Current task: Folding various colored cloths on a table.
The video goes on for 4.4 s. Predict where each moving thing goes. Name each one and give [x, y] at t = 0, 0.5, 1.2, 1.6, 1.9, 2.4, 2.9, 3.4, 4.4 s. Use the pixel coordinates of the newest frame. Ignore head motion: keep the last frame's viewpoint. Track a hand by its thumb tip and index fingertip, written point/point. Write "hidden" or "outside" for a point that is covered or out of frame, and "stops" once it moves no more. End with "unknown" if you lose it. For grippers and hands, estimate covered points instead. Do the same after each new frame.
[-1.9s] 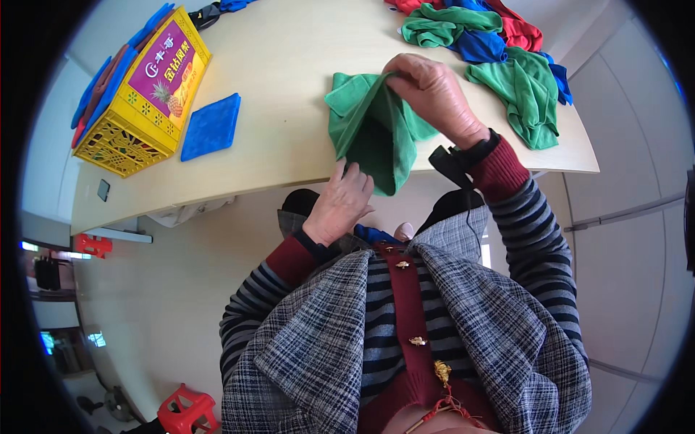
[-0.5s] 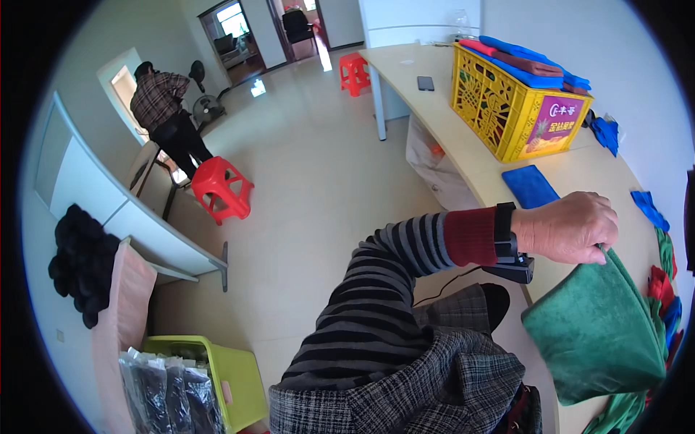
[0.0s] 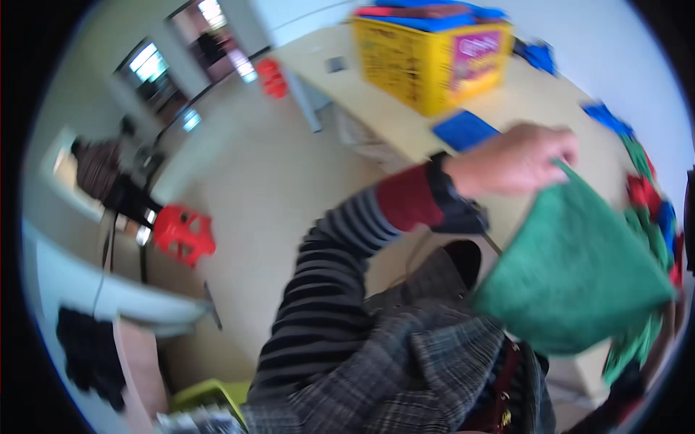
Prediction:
green cloth: [570, 271] [645, 234] [566, 260] [564, 250] [565, 249] [564, 251] [564, 250] [563, 249] [557, 250]
left hand: [559, 176]/[564, 161] [619, 140]/[621, 136] [523, 285]/[531, 280] [537, 237]/[537, 231] [541, 219]/[538, 213] [540, 219]/[537, 212] [537, 218]/[535, 214] [534, 221]/[531, 217] [525, 223]/[524, 221]

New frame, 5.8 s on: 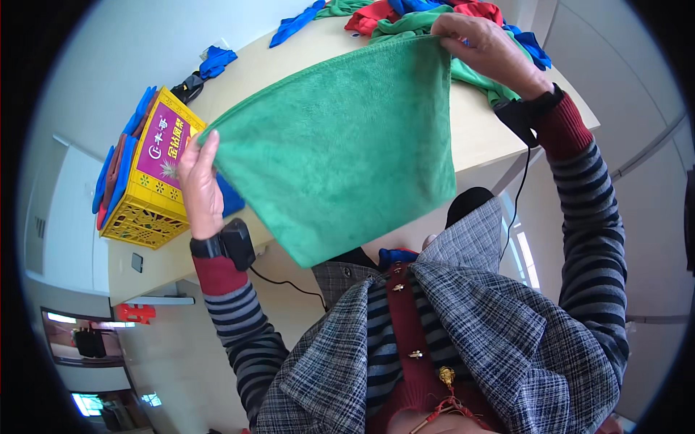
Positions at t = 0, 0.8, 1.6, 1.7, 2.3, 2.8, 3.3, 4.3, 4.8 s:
green cloth: [342, 146] [349, 148] [349, 162] [348, 160] [348, 160] [348, 160] [348, 160] [352, 161] [353, 172]
left hand: [213, 131]/[218, 123] [294, 214]/[292, 207] [298, 219]/[296, 214] [301, 198]/[299, 190] [319, 171]/[304, 151] [319, 149]/[304, 131] [309, 149]/[292, 136] [310, 229]/[311, 215] [303, 239]/[302, 231]
right hand: [442, 42]/[438, 36] [431, 172]/[429, 170] [419, 165]/[419, 158] [389, 159]/[387, 146] [372, 139]/[375, 115] unknown

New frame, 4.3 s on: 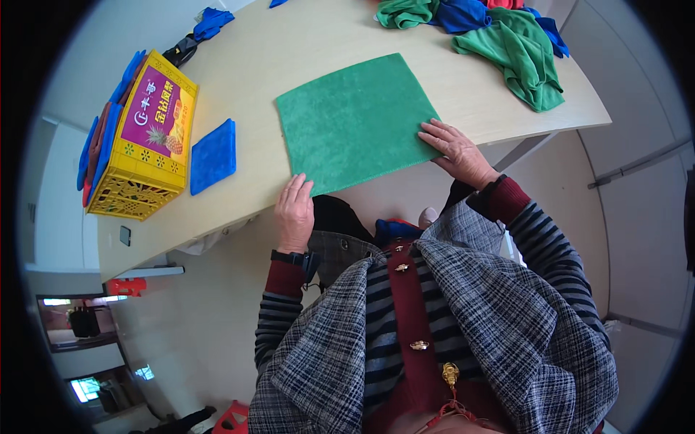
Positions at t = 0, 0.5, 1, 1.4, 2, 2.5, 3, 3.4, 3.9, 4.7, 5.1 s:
green cloth: [356, 125] [358, 136] [352, 123] [353, 122] [358, 135] [362, 137] [366, 137] [366, 137] [366, 137] [343, 134] [374, 119]
left hand: [307, 197]/[309, 182] [300, 209]/[298, 200] [283, 130]/[280, 136] [283, 140]/[275, 138] [293, 168]/[281, 156] [294, 172]/[283, 160] [337, 152]/[329, 130] [331, 152]/[313, 130] [306, 155]/[290, 160] [285, 128]/[289, 123] [362, 94]/[357, 90]
right hand: [434, 159]/[422, 133] [454, 152]/[446, 145] [397, 82]/[403, 80] [407, 85]/[415, 76] [433, 110]/[434, 101] [438, 115]/[439, 105] [348, 148]/[346, 121] [389, 126]/[394, 99] [407, 121]/[415, 95] [333, 154]/[332, 131] [357, 188]/[348, 167]

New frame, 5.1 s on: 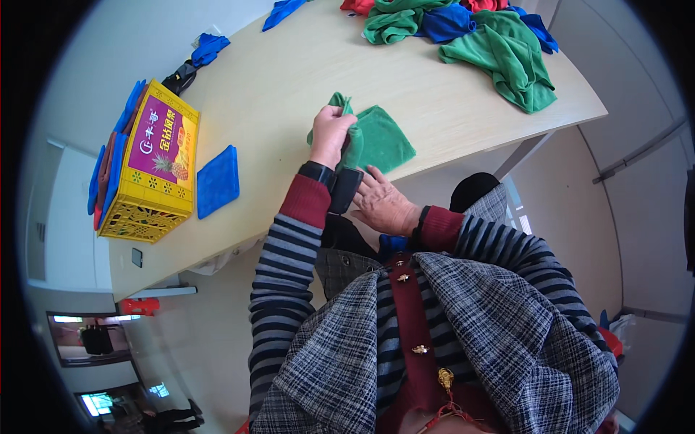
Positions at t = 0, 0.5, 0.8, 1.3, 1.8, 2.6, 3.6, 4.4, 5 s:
left hand: [353, 116]/[348, 112] [387, 122]/[379, 117] [355, 120]/[353, 121] [355, 163]/[344, 142] [357, 165]/[346, 142] [360, 190]/[359, 175] [316, 141]/[321, 133] [343, 149]/[340, 135] [363, 166]/[344, 142]
right hand: [354, 208]/[344, 187] [355, 209]/[344, 185] [362, 209]/[352, 187] [356, 210]/[352, 192] [359, 158]/[363, 132] [342, 165]/[339, 142] [347, 168]/[344, 141] [351, 163]/[346, 144] [367, 145]/[364, 124]

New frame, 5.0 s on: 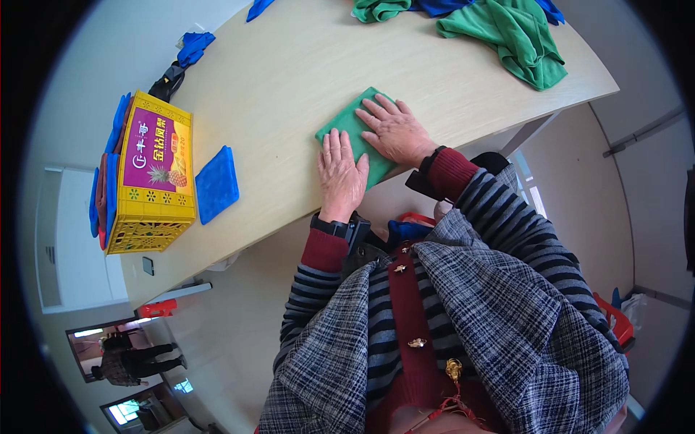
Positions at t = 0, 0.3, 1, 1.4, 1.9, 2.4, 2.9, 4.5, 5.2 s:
right hand: [367, 134]/[362, 110] [385, 120]/[382, 97] [394, 150]/[388, 131] [429, 126]/[424, 111] [355, 163]/[352, 135] [387, 137]/[385, 111] [385, 145]/[383, 117] unknown

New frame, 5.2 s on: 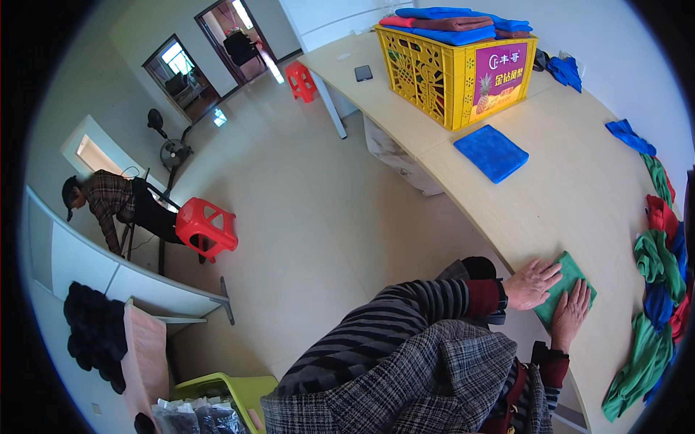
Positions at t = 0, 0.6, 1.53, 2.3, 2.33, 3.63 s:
green cloth: [563, 291] [563, 291] [559, 301] [554, 295] [551, 292] [487, 142]
left hand: [547, 297]/[558, 274] [531, 302]/[546, 289] [531, 301]/[523, 308] [532, 302]/[525, 309] [530, 300]/[524, 307] [482, 139]/[490, 145]
right hand: [567, 296]/[582, 282] [566, 305]/[580, 291] [549, 271]/[564, 254] [558, 304]/[577, 291] [556, 303]/[575, 289] [558, 312]/[572, 300]

